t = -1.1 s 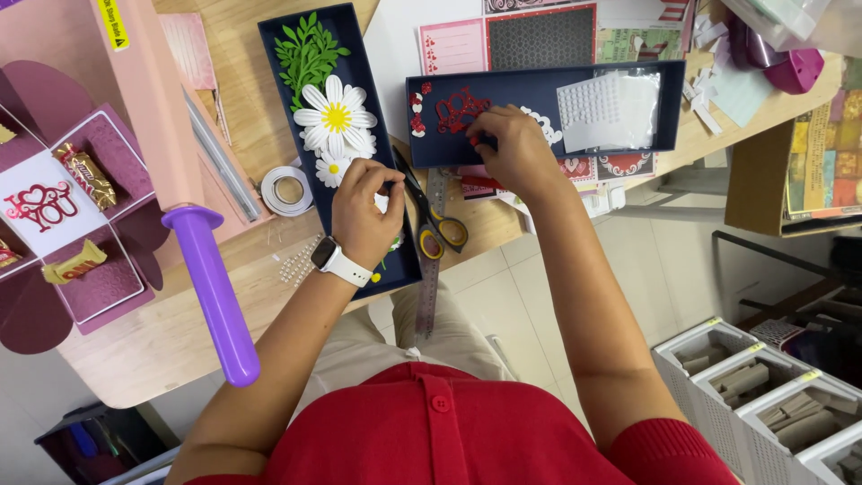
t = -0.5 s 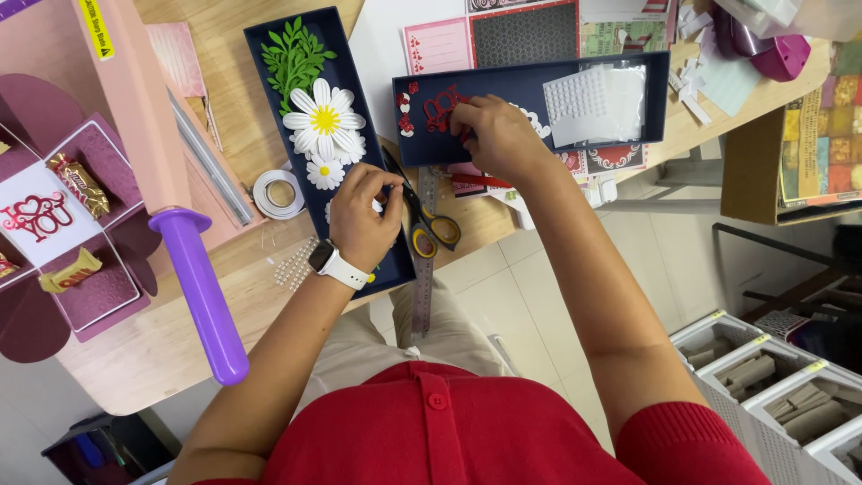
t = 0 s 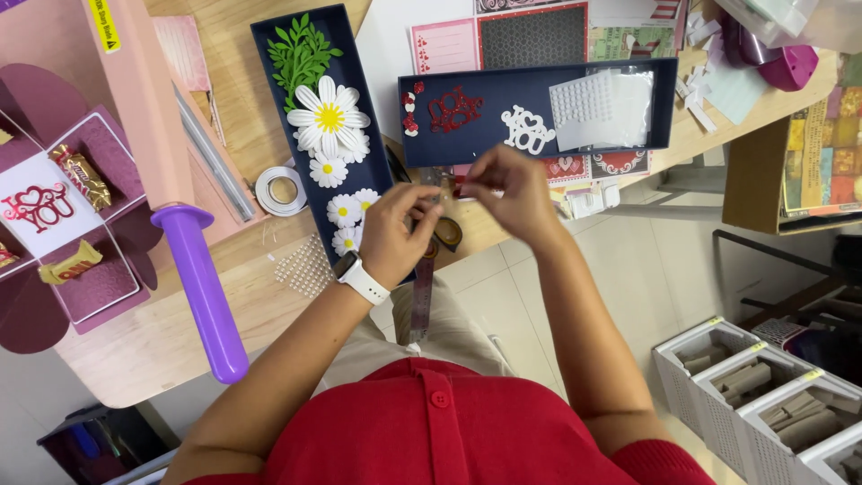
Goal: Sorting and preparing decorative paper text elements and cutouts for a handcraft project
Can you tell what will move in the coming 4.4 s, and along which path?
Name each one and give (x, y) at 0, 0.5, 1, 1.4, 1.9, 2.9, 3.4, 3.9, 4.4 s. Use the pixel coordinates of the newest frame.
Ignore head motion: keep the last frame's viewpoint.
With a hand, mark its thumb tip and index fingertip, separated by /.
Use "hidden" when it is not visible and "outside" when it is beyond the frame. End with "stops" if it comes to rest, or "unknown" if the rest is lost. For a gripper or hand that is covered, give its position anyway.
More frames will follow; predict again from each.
small red heart cutout: (457, 191) (452, 224) (438, 218) (434, 217) (416, 229) hidden hidden hidden (207, 321)
left hand: (437, 206)/(439, 195) (450, 225)/(458, 211) (441, 228)/(439, 211) (434, 225)/(437, 212) (409, 237)/(424, 234) (346, 276)/(354, 261) (320, 291)/(324, 277) (287, 300)/(288, 284) (235, 319)/(233, 305)
right hand: (461, 193)/(472, 173) (458, 224)/(467, 206) (597, 122)/(594, 116) (574, 115)/(574, 112) (582, 113)/(581, 118) (329, 284)/(331, 293) (307, 307)/(306, 311) (256, 318)/(255, 321) (198, 335)/(195, 341)

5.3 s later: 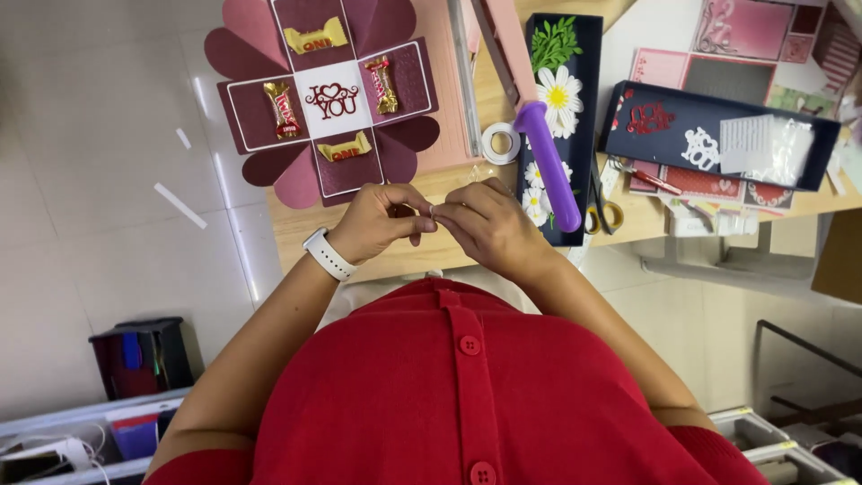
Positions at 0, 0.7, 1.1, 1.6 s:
small red heart cutout: (431, 214) (438, 203) (411, 202) (391, 205)
left hand: (439, 228)/(436, 212) (447, 217)/(440, 206) (422, 215)/(417, 199) (393, 213)/(392, 201)
right hand: (440, 213)/(439, 212) (447, 199)/(447, 201) (419, 203)/(416, 201) (397, 204)/(397, 205)

